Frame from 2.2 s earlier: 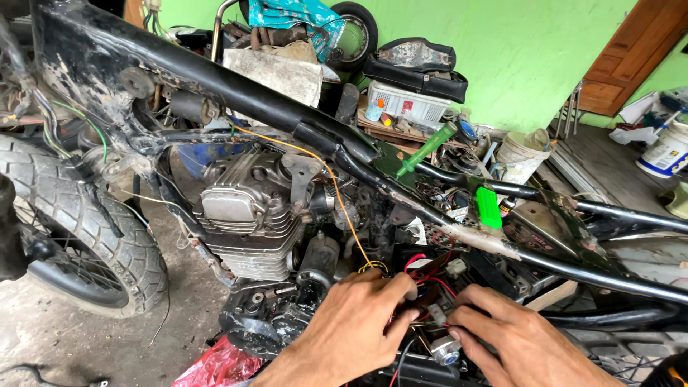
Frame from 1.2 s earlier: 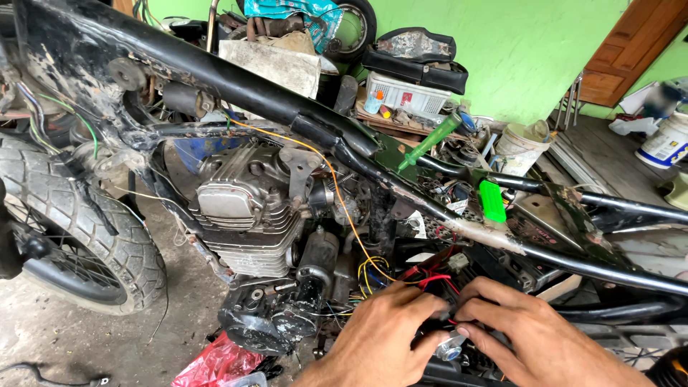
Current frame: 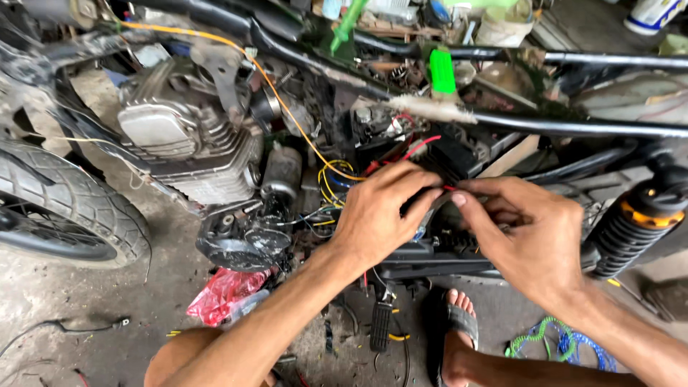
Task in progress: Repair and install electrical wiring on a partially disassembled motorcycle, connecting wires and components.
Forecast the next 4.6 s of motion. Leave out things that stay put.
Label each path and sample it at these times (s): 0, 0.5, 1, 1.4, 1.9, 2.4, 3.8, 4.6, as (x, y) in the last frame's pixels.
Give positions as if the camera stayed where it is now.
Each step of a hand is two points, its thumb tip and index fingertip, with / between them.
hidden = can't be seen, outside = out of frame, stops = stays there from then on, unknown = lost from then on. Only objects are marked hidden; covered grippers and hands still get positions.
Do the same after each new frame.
bright green lighter: (442, 71) (442, 71) (442, 71) (443, 65) (520, 161) (450, 251) stops
bunch of red and black wires: (419, 156) (429, 156) (426, 160) (426, 156) (423, 155) (418, 164) (421, 168) (420, 170)
left hand: (438, 191)/(439, 185) (436, 191)/(433, 192) (433, 195)/(435, 190) (433, 196)/(434, 190) (435, 197)/(435, 193) (434, 211)/(435, 208) stops
right hand: (460, 195)/(464, 186) (413, 340)/(413, 333) (502, 99)/(504, 99) (428, 69)/(453, 72) (541, 165)/(534, 127) (458, 232)/(436, 234) (452, 224)/(433, 254) (455, 225)/(435, 256)

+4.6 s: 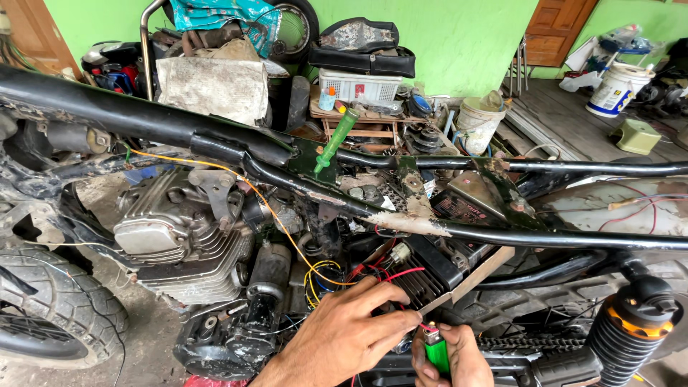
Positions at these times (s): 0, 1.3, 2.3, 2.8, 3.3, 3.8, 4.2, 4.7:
bright green lighter: (436, 353) (445, 350) (459, 366) (465, 374) (562, 246) (535, 219) (521, 225) (521, 225)
bunch of red and black wires: (393, 279) (391, 280) (381, 263) (376, 264) (376, 264) (373, 263) (372, 273) (372, 273)
left hand: (409, 326)/(413, 320) (409, 327)/(414, 321) (368, 311)/(393, 304) (383, 332)/(384, 283) (355, 319)/(349, 278) (342, 294)/(364, 279) (400, 367)/(380, 372) outside
right hand: (441, 324)/(423, 361) (457, 331)/(433, 338) (412, 376)/outside (430, 373)/(436, 381) (538, 239)/(565, 217) (520, 214)/(521, 205) outside outside

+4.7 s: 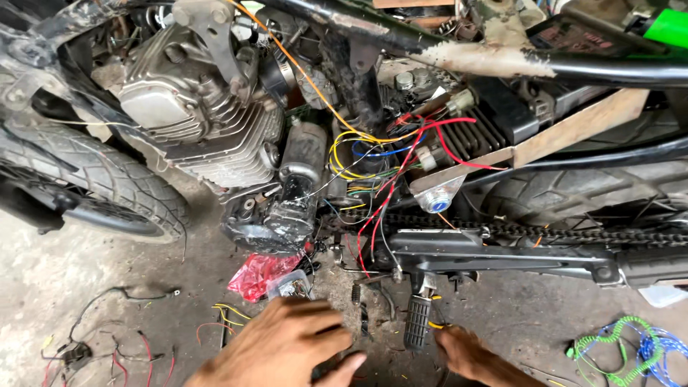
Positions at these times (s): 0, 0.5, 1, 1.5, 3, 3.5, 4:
black-handled scissors: hidden hidden (437, 292) (454, 283) hidden hidden (413, 381)
small black piece of wire insulation: hidden hidden hidden hidden (355, 360) (377, 352) (382, 350)
left hand: (366, 358)/(332, 357) (358, 355)/(352, 326) (331, 360)/(328, 370) outside/(317, 385) (363, 355)/(362, 350) (378, 353)/(381, 346) (389, 351)/(392, 344)
right hand: (447, 349)/(444, 354) (413, 294)/(398, 289) (433, 272)/(431, 274) (436, 285)/(450, 278) unknown

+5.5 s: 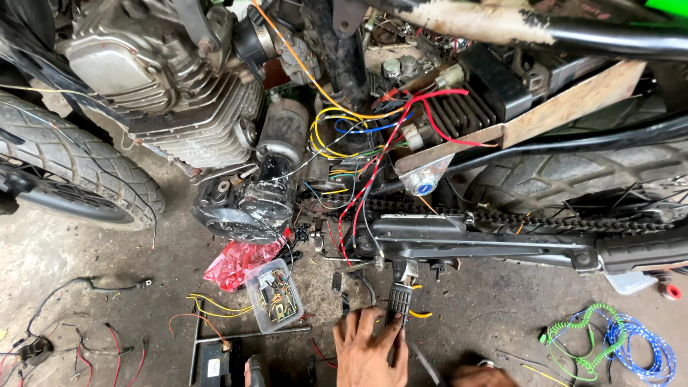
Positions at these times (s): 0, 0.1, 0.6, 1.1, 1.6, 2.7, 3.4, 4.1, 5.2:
black-handled scissors: (432, 373) (446, 363) (546, 294) outside outside outside stops
bunch of red and black wires: (413, 101) (413, 101) (413, 101) (413, 101) (413, 101) (413, 101) (393, 136) stops
small black piece of wire insulation: hidden hidden hidden hidden hidden (367, 142) (364, 150) (363, 167) (368, 166)
left hand: (402, 336)/(402, 318) (404, 331)/(402, 319) (416, 293)/(404, 292) unknown
right hand: (457, 384)/outside (467, 381)/outside (557, 325)/(554, 291) outside outside outside (391, 174)/(382, 144) (381, 171)/(379, 162) (382, 170)/(385, 168)

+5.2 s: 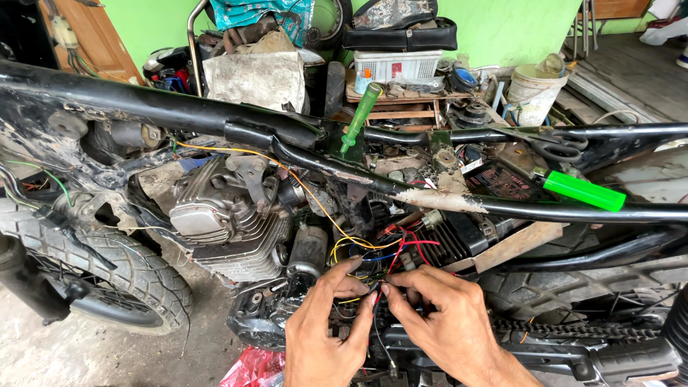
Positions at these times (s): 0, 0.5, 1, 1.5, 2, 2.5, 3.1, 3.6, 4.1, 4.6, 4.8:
left hand: (370, 295)/(361, 262) (370, 296)/(358, 261) (368, 297)/(366, 264) (374, 300)/(372, 294) (379, 298)/(377, 290) (378, 295)/(382, 282) (362, 290)/(371, 269) (371, 297)/(381, 276) (373, 294)/(381, 269) (356, 295)/(362, 261) (362, 295)/(366, 263)
right hand: (388, 289)/(390, 286) (389, 292)/(390, 290) (389, 294)/(385, 288) (388, 295)/(384, 287) (388, 297)/(382, 277) (394, 291)/(388, 279) (386, 286)/(400, 263) (387, 289)/(388, 283) (391, 291)/(391, 282) (418, 304)/(412, 281) (466, 287)/(471, 260)

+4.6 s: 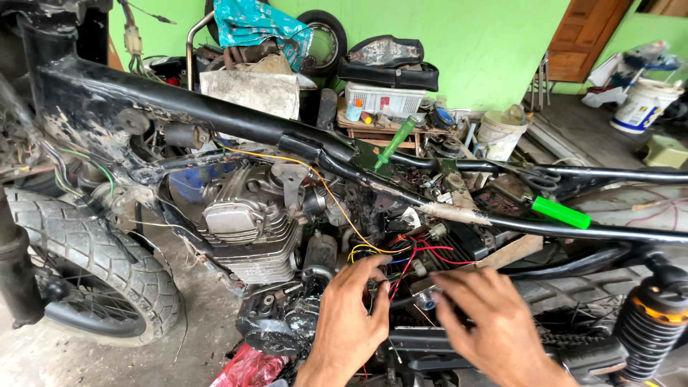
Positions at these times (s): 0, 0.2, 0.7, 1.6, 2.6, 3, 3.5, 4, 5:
bunch of red and black wires: (409, 261) (410, 260) (422, 251) (420, 238) (418, 241) (407, 232) (403, 235) (405, 244) (415, 245)
left hand: (385, 288)/(392, 258) (391, 287)/(395, 260) (425, 267)/(409, 256) (407, 251)/(409, 242) (414, 230)/(390, 254) (411, 234)/(395, 258) (387, 224)/(380, 221) (403, 238)/(401, 241) (401, 246)/(395, 250)
right hand: (438, 297)/(433, 277) (477, 283)/(481, 261) (470, 274)/(467, 264) (480, 276)/(478, 265) (444, 263)/(444, 250) (417, 241)/(422, 249) (418, 257)/(420, 255) (425, 261)/(423, 249) (474, 283)/(462, 269)

